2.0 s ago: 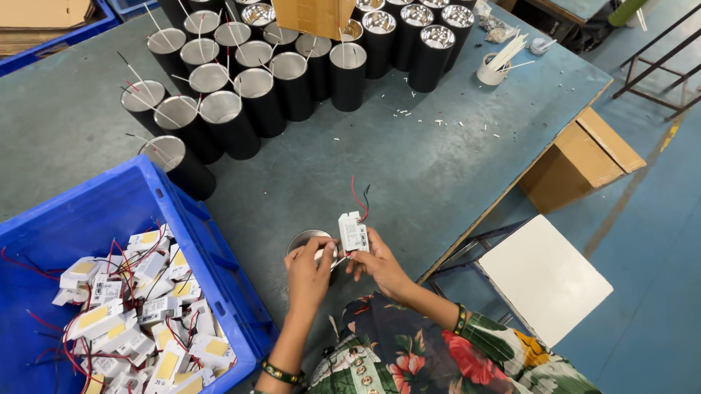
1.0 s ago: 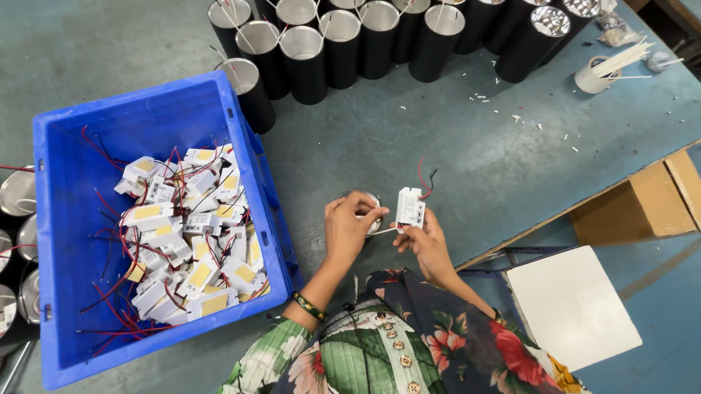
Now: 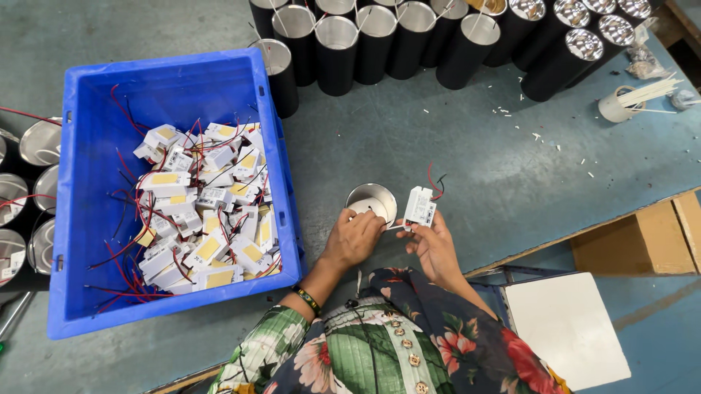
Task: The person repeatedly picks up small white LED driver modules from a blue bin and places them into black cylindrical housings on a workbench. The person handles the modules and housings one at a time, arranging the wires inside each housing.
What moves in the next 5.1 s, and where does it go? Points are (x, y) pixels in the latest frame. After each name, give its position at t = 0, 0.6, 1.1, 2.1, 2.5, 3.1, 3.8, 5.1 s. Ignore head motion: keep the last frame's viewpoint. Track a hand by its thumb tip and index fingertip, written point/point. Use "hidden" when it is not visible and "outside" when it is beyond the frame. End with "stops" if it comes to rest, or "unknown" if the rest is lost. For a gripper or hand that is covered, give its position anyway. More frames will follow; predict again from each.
white LED driver module with wires: (421, 207) (423, 208) (423, 207) (400, 208) (384, 205) (400, 200) (399, 208) (403, 213)
yellow adhesive backing paper: hidden hidden hidden hidden hidden (394, 201) (388, 208) (346, 190)
left hand: (384, 227)/(381, 223) (399, 232)/(399, 224) (403, 233)/(402, 226) (394, 229)/(388, 226) (378, 222)/(373, 200) (385, 213)/(381, 204) (388, 214)/(382, 210) (344, 195)/(335, 193)
right hand: (416, 226)/(417, 207) (422, 229)/(423, 204) (422, 226)/(423, 202) (405, 227)/(411, 198) (396, 226)/(391, 181) (407, 210)/(400, 183) (393, 224)/(395, 193) (407, 229)/(407, 199)

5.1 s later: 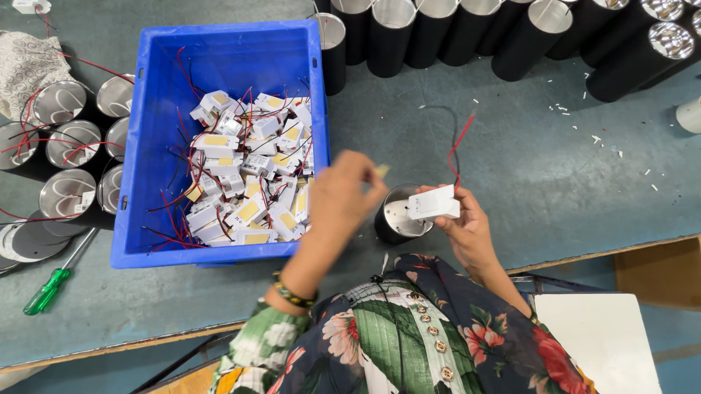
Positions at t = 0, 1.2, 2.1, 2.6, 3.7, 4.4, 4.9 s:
white LED driver module with wires: (434, 204) (415, 194) (409, 178) (399, 190) (396, 203) (396, 208) (393, 215)
left hand: (377, 176)/(368, 173) (395, 196)/(412, 167) (395, 193)/(399, 167) (381, 200)/(390, 172) (369, 208)/(377, 186) (373, 217)/(373, 195) (376, 214)/(388, 203)
right hand: (435, 220)/(440, 190) (412, 207)/(423, 177) (426, 197)/(439, 167) (419, 211)/(418, 203) (403, 235)/(398, 222) (415, 206)/(412, 203) (413, 208)/(412, 202)

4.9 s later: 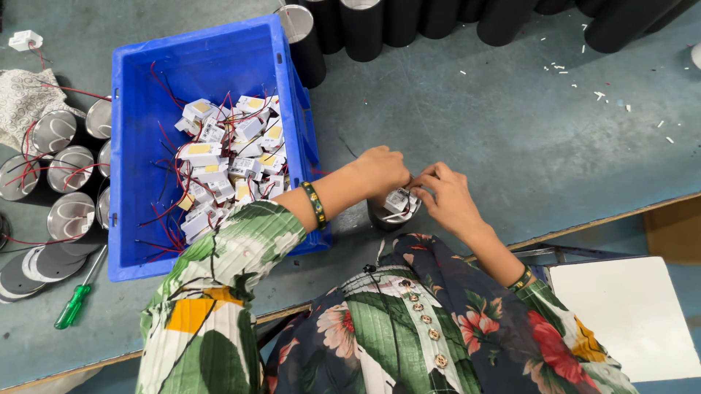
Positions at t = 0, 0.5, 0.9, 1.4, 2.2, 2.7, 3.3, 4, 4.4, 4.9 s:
white LED driver module with wires: (395, 201) (400, 206) (406, 208) (397, 203) (397, 203) (397, 203) (397, 203) (333, 137) (43, 363) (139, 262)
black cylindrical housing: (393, 208) (400, 203) (399, 203) (399, 203) (399, 203) (399, 203) (399, 203) (337, 122) (52, 362) (128, 262)
left hand: (379, 202)/(391, 190) (391, 200)/(390, 197) (398, 208)/(398, 206) (409, 183)/(411, 178) (294, 207)/(288, 189) (297, 208)/(290, 192) (378, 259)/(374, 238) (326, 197)/(317, 189) (97, 348)/(77, 377) (166, 271)/(151, 270)
right hand: (415, 192)/(414, 186) (419, 193)/(419, 186) (432, 194)/(430, 184) (433, 193)/(436, 178) (404, 213)/(408, 202) (410, 208)/(412, 207) (437, 197)/(440, 186) (467, 183)/(468, 172) (422, 196)/(421, 186) (376, 174)/(374, 164)

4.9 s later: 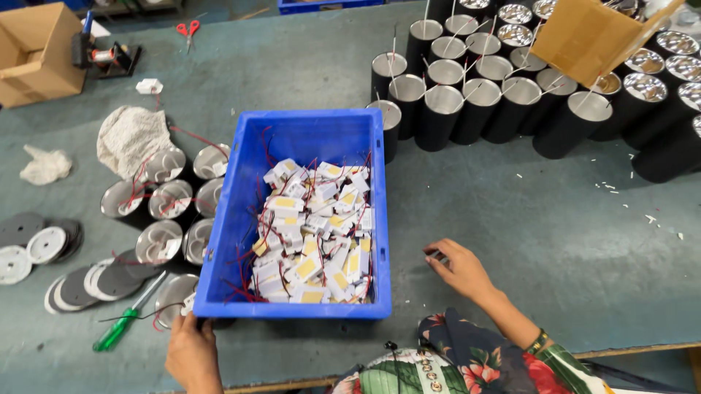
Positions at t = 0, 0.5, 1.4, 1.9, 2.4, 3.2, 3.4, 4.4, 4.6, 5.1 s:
white LED driver module with wires: (189, 303) (197, 285) hidden hidden hidden hidden hidden hidden hidden hidden
black cylindrical housing: (438, 117) (438, 108) (496, 263) (492, 294) (495, 292) stops
white LED driver module with wires: hidden hidden (292, 192) (323, 192) (501, 282) (588, 316) (578, 317) (542, 316) (541, 315) (536, 314)
left hand: (210, 317)/(196, 313) (284, 275)/(277, 265) (285, 202)/(296, 189) (333, 206)/(331, 176) (495, 321)/(491, 288) (499, 314)/(502, 307) (506, 318)/(505, 312) (511, 323)/(508, 318) stops
right hand: (430, 261)/(428, 251) (427, 141)/(438, 93) (513, 292)/(516, 282) (491, 324)/(492, 308) (503, 308)/(500, 268) (571, 334)/(575, 310) (563, 333)/(565, 313) (525, 332)/(537, 309) stops

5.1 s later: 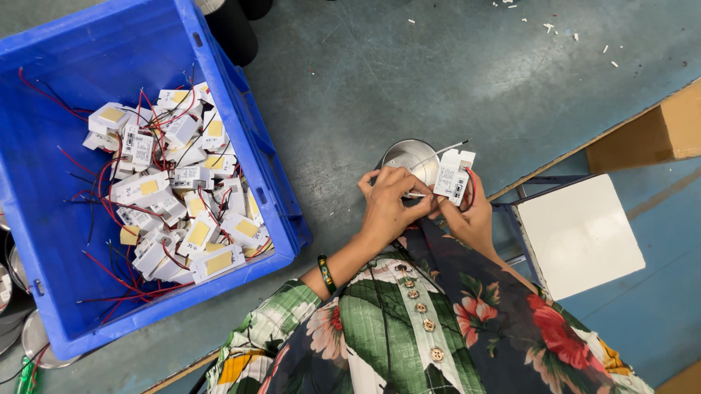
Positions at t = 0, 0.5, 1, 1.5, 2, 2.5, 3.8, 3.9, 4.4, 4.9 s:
white LED driver module with wires: (455, 176) (466, 172) (464, 176) (460, 172) (460, 172) (460, 172) (449, 158) (450, 156) (398, 159) (399, 166)
yellow adhesive backing paper: hidden hidden hidden hidden hidden hidden hidden hidden (410, 164) (415, 179)
left hand: (433, 200)/(425, 195) (433, 170)/(431, 154) (433, 179)/(430, 174) (432, 189)/(427, 183) (436, 195)/(428, 188) (435, 196)/(426, 188) (424, 181)/(422, 163) (425, 179)/(423, 155) (389, 165)/(381, 133) (382, 165)/(390, 135)
right hand: (443, 197)/(454, 166) (452, 194)/(462, 165) (453, 196)/(457, 174) (448, 191)/(456, 169) (449, 193)/(463, 162) (449, 193)/(465, 162) (456, 180)/(447, 154) (455, 177)/(449, 147) (440, 215)/(432, 201) (420, 193)/(420, 183)

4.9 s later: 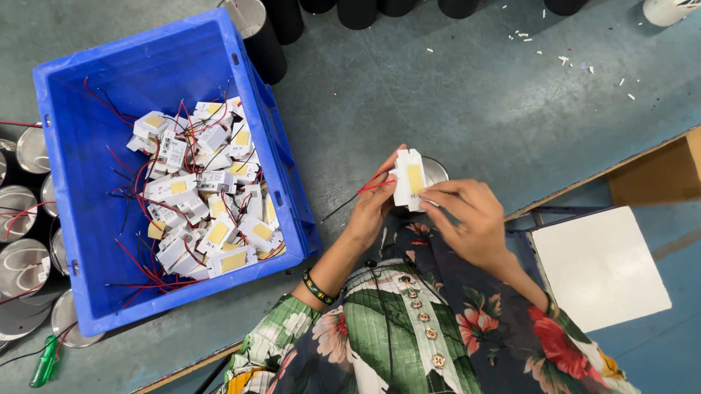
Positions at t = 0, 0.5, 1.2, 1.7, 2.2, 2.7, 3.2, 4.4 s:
black cylindrical housing: (430, 182) (430, 182) (430, 182) (426, 200) (427, 193) (428, 191) (428, 188) (425, 178)
white LED driver module with wires: (409, 180) (415, 184) (410, 163) (434, 185) (424, 192) (418, 196) hidden (416, 185)
yellow adhesive backing paper: (415, 177) (425, 184) (508, 124) stops
left hand: (393, 177)/(402, 151) (403, 181)/(411, 155) (413, 176)/(397, 138) (429, 199)/(442, 157) (413, 190)/(432, 180) (413, 190)/(422, 188) (415, 190)/(415, 189) (405, 209)/(405, 192)
right hand: (425, 203)/(427, 193) (426, 198)/(432, 195) (475, 165)/(484, 141) (432, 178)/(428, 163) (435, 166)/(432, 157) (441, 177)/(436, 162) (444, 189)/(441, 173) (429, 221)/(427, 199)

